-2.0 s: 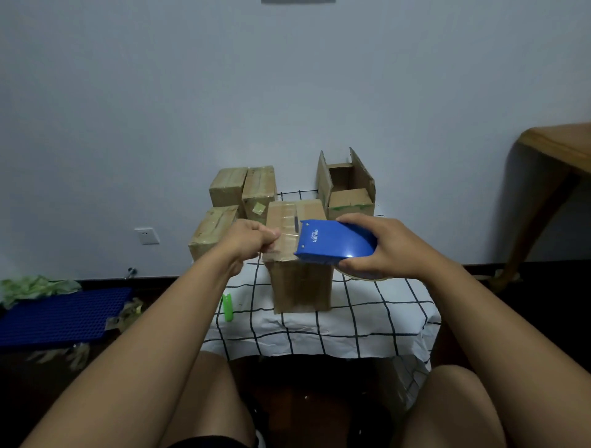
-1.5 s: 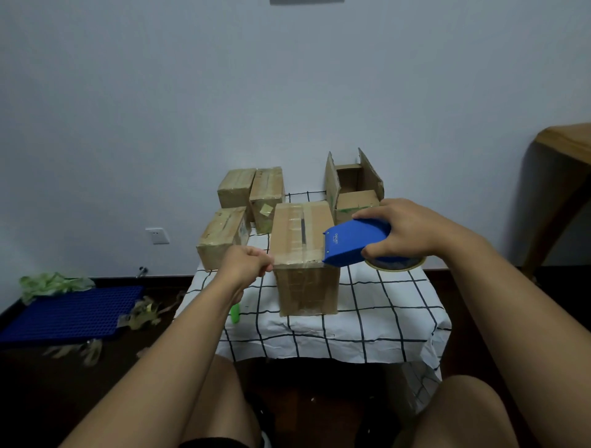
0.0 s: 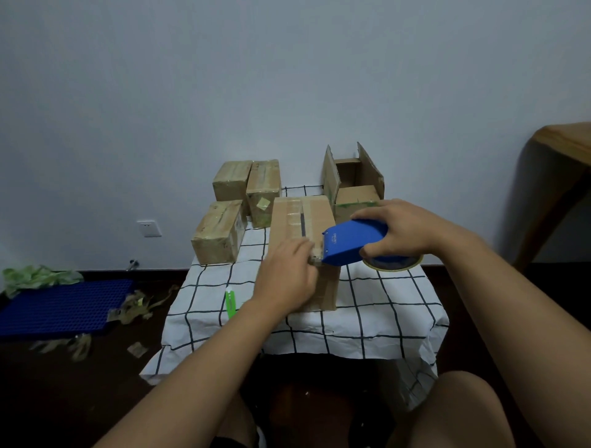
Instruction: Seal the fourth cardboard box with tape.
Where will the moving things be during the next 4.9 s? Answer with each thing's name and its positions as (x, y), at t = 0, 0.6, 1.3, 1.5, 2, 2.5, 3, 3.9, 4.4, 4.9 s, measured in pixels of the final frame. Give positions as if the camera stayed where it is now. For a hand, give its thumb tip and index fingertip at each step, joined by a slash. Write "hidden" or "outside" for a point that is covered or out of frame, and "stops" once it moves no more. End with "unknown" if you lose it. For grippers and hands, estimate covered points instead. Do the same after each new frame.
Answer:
blue tape dispenser: (366, 243) (380, 246) (399, 251) (393, 251) (387, 246) (389, 266) (376, 230) (370, 215) (370, 211) (364, 207)
left hand: (308, 263)/(312, 245) (313, 282)/(315, 257) (315, 285)/(314, 257) (323, 281)/(324, 252) (328, 277)/(331, 248) (322, 283)/(326, 252) (333, 265)/(332, 251) (327, 266)/(343, 253) (340, 267)/(333, 250) (339, 256)/(334, 250)
right hand: (361, 248)/(348, 218) (378, 256)/(365, 226) (398, 261)/(387, 227) (390, 260)/(376, 228) (375, 255)/(362, 229) (392, 277)/(381, 256) (375, 242)/(382, 205) (365, 215)/(379, 190) (367, 209)/(385, 185) (362, 204)/(381, 182)

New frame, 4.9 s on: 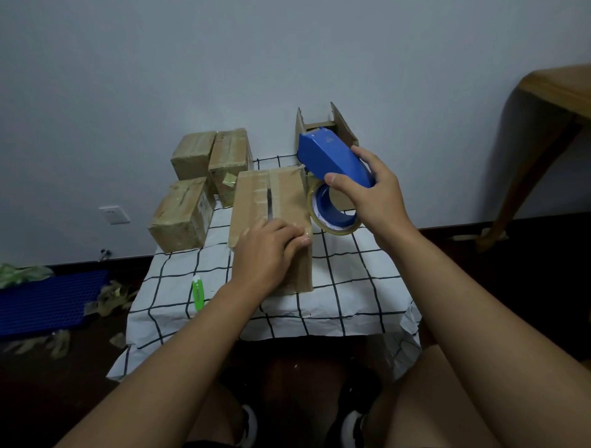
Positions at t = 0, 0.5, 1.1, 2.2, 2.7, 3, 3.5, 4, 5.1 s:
blue tape dispenser: (332, 177) (328, 171) (308, 173) (301, 175) (300, 175) (300, 175) (277, 178) stops
left hand: (308, 235)/(303, 228) (308, 240)/(297, 238) (297, 234)/(288, 235) (278, 241)/(277, 240) (258, 241)/(261, 238) (262, 241)/(260, 241) (265, 242)/(261, 239) (249, 244)/(248, 239) (241, 249)/(239, 233)
right hand: (329, 174)/(351, 146) (321, 168)/(345, 141) (301, 175)/(329, 148) (293, 180)/(322, 150) (290, 180)/(321, 150) (292, 181)/(322, 151) (268, 186)/(297, 156) stops

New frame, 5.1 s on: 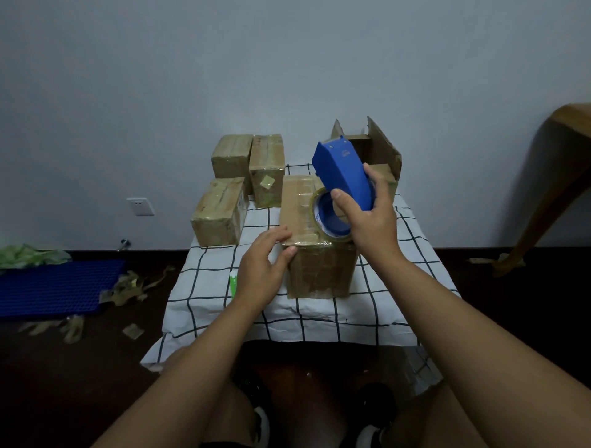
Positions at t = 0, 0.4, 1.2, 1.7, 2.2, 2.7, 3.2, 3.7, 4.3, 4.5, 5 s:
blue tape dispenser: (342, 186) (341, 186) (340, 186) (342, 187) (340, 186) (404, 166) (399, 178) (413, 185) (406, 188) (409, 188) (407, 199)
left hand: (293, 248)/(292, 233) (293, 266)/(281, 247) (308, 253)/(278, 241) (302, 262)/(275, 234) (303, 275)/(281, 238) (348, 239)/(340, 215) (347, 241)/(347, 226) (347, 242)/(343, 219) (341, 237)/(342, 221) (341, 237)/(344, 221) (343, 243)/(342, 222)
right hand: (336, 191)/(361, 165) (335, 191)/(360, 165) (333, 190)/(360, 164) (334, 191)/(360, 166) (333, 193)/(360, 166) (405, 162)/(428, 155) (399, 175)/(422, 165) (415, 182)/(440, 169) (407, 186)/(430, 171) (409, 186)/(433, 171) (407, 197)/(432, 179)

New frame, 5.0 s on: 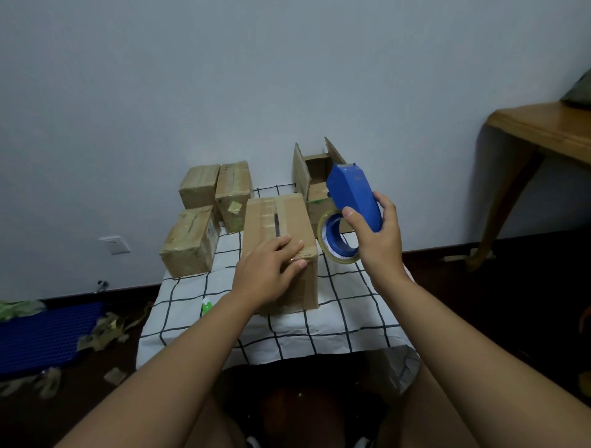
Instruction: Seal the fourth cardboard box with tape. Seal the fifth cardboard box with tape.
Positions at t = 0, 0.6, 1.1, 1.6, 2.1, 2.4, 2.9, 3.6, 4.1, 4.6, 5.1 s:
blue tape dispenser: (349, 212) (352, 222) (354, 222) (349, 222) (356, 222) (358, 214) (356, 170) (331, 143) (357, 149) (381, 166) (387, 163)
tall taped cardboard box: (281, 253) (281, 253) (281, 253) (281, 253) (281, 253) (283, 252) (281, 213) (278, 187) stops
long cardboard box with green marks: (319, 187) (319, 187) (319, 187) (319, 187) (319, 187) (319, 187) (319, 187) (319, 187) (319, 187) (331, 185) (333, 206)
left hand: (301, 258)/(300, 238) (302, 259)/(299, 237) (300, 268)/(287, 238) (298, 273)/(289, 241) (294, 272)/(283, 236) (292, 276)/(288, 244) (293, 223)/(287, 193) (284, 194)/(281, 172) (316, 194)/(315, 173) (312, 194)/(311, 180) (305, 211)/(306, 194)
right hand: (347, 210)/(369, 191) (348, 219)/(373, 201) (349, 218)/(375, 200) (345, 220)/(368, 200) (352, 218)/(377, 200) (354, 212)/(379, 192) (352, 169)/(376, 151) (328, 140)/(347, 126) (354, 148)/(374, 135) (377, 164)/(397, 152) (383, 161)/(409, 145)

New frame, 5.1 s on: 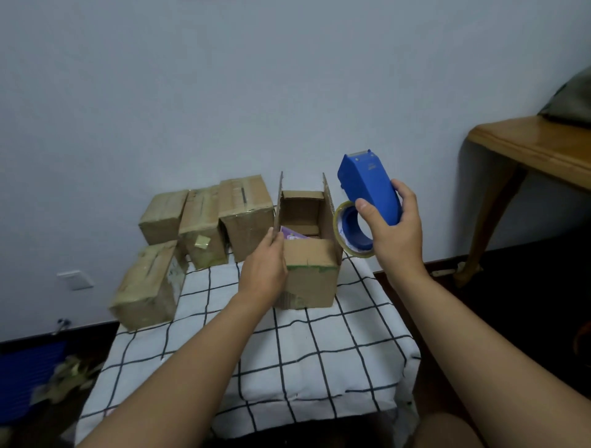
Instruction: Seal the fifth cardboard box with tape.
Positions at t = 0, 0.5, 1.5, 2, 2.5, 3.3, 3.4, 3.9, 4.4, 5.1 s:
blue tape dispenser: (365, 201) (331, 231) (329, 251) (330, 249) (316, 244) (262, 263) (259, 263) (257, 266) (250, 266) (246, 279)
long cardboard box with green marks: (307, 248) (259, 327) (258, 317) (258, 314) (293, 329) (297, 327) stops
left hand: (276, 252)/(278, 230) (193, 325)/(209, 293) (232, 325)/(237, 310) (265, 351)/(242, 295) (234, 355)/(247, 290) (227, 302)/(238, 290) (212, 273)/(234, 289) (211, 261)/(217, 264) (197, 250)/(204, 255) (195, 290)/(208, 289)
right hand: (360, 201)/(388, 180) (322, 235)/(358, 198) (319, 255)/(352, 221) (321, 251)/(352, 222) (310, 253)/(337, 214) (262, 274)/(267, 243) (262, 275)/(264, 245) (260, 276)/(261, 245) (251, 277)/(253, 246) (238, 286)/(240, 249)

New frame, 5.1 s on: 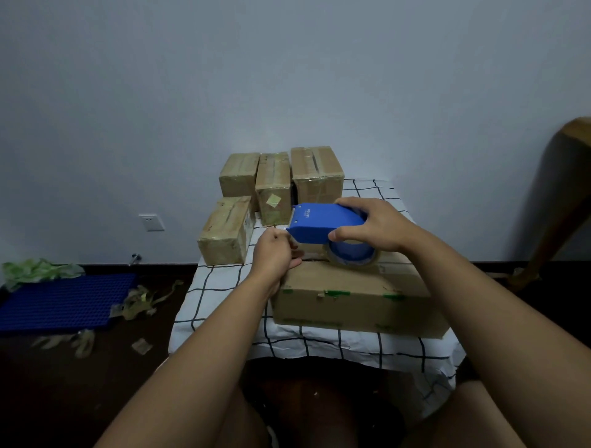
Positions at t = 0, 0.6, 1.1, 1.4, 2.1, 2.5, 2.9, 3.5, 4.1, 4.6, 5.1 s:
blue tape dispenser: (334, 229) (361, 235) (350, 239) (338, 237) (334, 240) (333, 240) (333, 241) (332, 241) (335, 237) (373, 242) (371, 246)
left hand: (280, 235)/(292, 236) (275, 239)/(283, 237) (269, 241)/(273, 248) (261, 245)/(265, 248) (263, 256)/(267, 261) (271, 257)/(278, 269) (262, 265)/(273, 265) (325, 287)/(297, 232) (325, 282)/(302, 240) (323, 283)/(293, 237) (323, 284)/(300, 242)
right hand: (332, 231)/(328, 204) (358, 238)/(350, 209) (344, 241)/(337, 212) (329, 239)/(325, 210) (325, 238)/(323, 211) (326, 239)/(324, 214) (326, 240)/(325, 221) (327, 241)/(325, 213) (330, 241)/(327, 209) (366, 244)/(356, 213) (359, 244)/(352, 218)

